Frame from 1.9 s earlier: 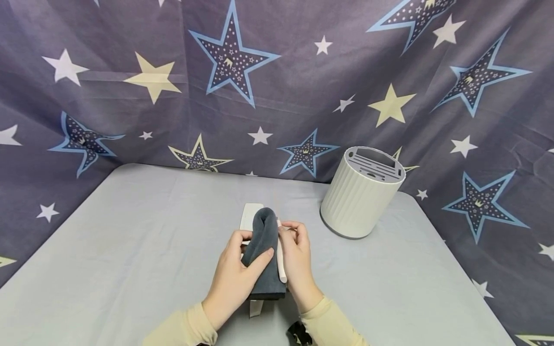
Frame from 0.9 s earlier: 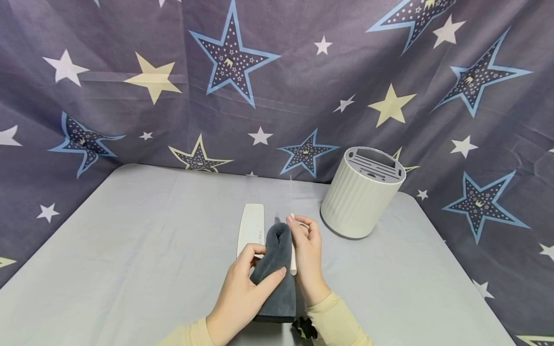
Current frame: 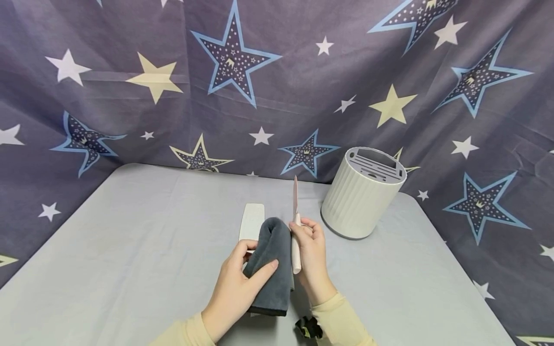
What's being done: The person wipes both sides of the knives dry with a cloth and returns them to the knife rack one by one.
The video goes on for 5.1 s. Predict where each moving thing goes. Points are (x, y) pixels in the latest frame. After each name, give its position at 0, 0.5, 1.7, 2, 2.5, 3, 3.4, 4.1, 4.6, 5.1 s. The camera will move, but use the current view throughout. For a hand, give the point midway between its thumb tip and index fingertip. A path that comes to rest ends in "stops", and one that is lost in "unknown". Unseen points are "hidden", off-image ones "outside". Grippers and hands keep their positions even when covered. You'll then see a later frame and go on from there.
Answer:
dark gray folded cloth: (271, 265) (268, 263) (262, 254) (259, 251) (260, 250) (261, 250) (262, 251) (265, 257) (271, 265) (279, 278)
pink knife: (296, 223) (296, 224) (295, 226) (291, 227) (285, 232) (283, 233) (279, 233) (280, 235) (287, 233) (298, 228)
left hand: (267, 252) (263, 249) (254, 241) (252, 239) (253, 238) (254, 238) (255, 239) (261, 244) (269, 252) (277, 265)
right hand: (288, 220) (291, 223) (283, 226) (280, 226) (277, 228) (273, 229) (269, 228) (270, 229) (277, 227) (288, 224)

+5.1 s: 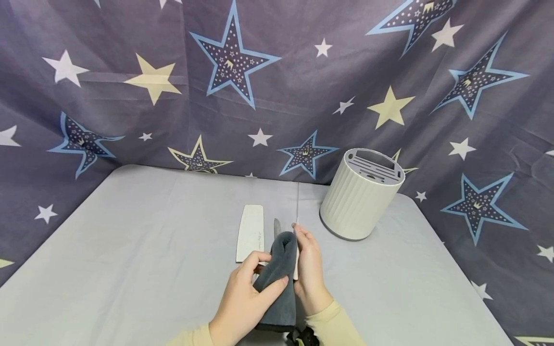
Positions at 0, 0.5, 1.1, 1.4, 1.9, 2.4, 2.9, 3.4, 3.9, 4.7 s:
dark gray folded cloth: (279, 280) (280, 281) (272, 269) (268, 263) (263, 257) (267, 262) (273, 270) (278, 281) (276, 280) (266, 266)
pink knife: (297, 229) (298, 228) (290, 230) (287, 233) (283, 234) (285, 232) (290, 228) (294, 226) (295, 228) (284, 235)
left hand: (276, 266) (278, 267) (270, 255) (264, 248) (259, 244) (264, 248) (270, 258) (276, 267) (274, 264) (263, 252)
right hand: (287, 225) (289, 223) (280, 229) (275, 229) (272, 230) (274, 229) (277, 226) (284, 224) (283, 224) (273, 232)

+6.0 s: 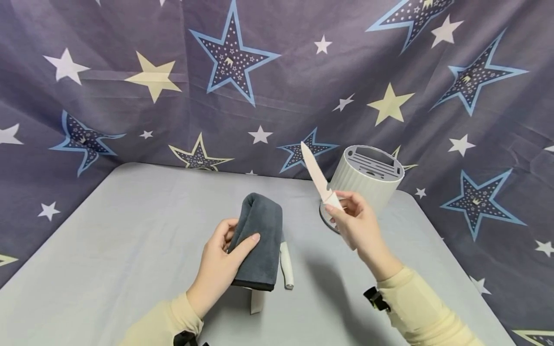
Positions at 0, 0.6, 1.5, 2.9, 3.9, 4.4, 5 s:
dark gray folded cloth: (258, 241) (251, 243) (244, 243) (230, 245) (231, 240) (229, 244) (232, 251)
pink knife: (327, 195) (370, 162) (404, 155) hidden (368, 155) stops
left hand: (249, 228) (242, 229) (234, 229) (218, 230) (220, 225) (215, 231) (221, 237)
right hand: (321, 201) (367, 163) (402, 151) (358, 148) (305, 200) (282, 231) (276, 252)

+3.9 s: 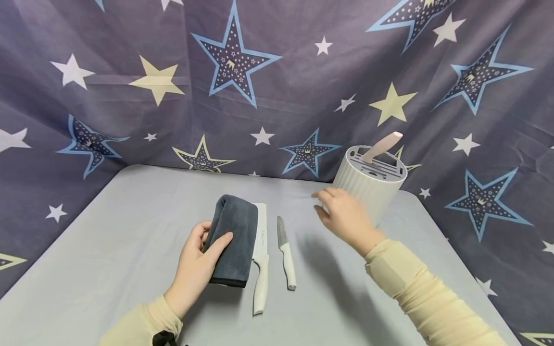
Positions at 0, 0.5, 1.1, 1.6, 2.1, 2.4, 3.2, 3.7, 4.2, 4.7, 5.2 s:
dark gray folded cloth: (233, 240) (231, 244) (234, 251) (236, 255) (232, 252) (233, 250) (239, 251) (242, 247) (255, 260) stops
small white knife: (286, 252) (286, 252) (287, 251) (287, 250) (291, 245) (292, 242) (294, 233) (288, 236) (289, 242) (288, 246) (287, 248)
left hand: (222, 226) (218, 231) (224, 238) (225, 239) (219, 237) (220, 236) (234, 237) (234, 233) (247, 241) stops
right hand: (307, 200) (284, 232) (278, 253) (282, 254) (286, 248) (287, 244) (287, 238) (281, 240) (277, 244) (276, 249) (277, 251)

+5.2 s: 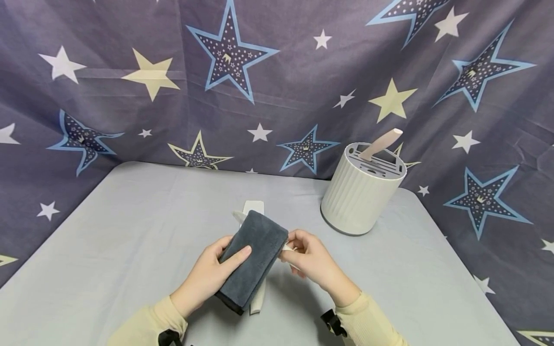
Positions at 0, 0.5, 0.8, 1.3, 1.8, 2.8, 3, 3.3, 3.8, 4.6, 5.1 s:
dark gray folded cloth: (252, 260) (246, 255) (243, 252) (240, 248) (234, 245) (231, 243) (233, 244) (235, 246) (244, 252) (252, 259) (256, 261)
left hand: (244, 243) (236, 239) (233, 236) (230, 234) (224, 231) (222, 227) (224, 229) (227, 231) (234, 235) (243, 241) (248, 242)

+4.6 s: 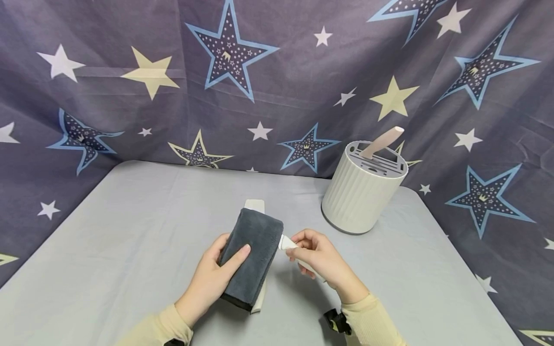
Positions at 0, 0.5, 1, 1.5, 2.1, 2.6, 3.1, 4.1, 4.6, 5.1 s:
dark gray folded cloth: (252, 259) (256, 260) (257, 250) (256, 242) (248, 237) (243, 237) (240, 237) (251, 247) (257, 251) (260, 255)
small white knife: (286, 243) (289, 243) (291, 237) (290, 232) (289, 236) (289, 239) (289, 239) (290, 239) (291, 239) (294, 233)
left hand: (243, 240) (248, 241) (249, 234) (247, 225) (239, 223) (234, 224) (230, 223) (243, 233) (249, 236) (252, 239)
right hand: (280, 249) (280, 245) (281, 239) (283, 236) (284, 241) (284, 244) unknown

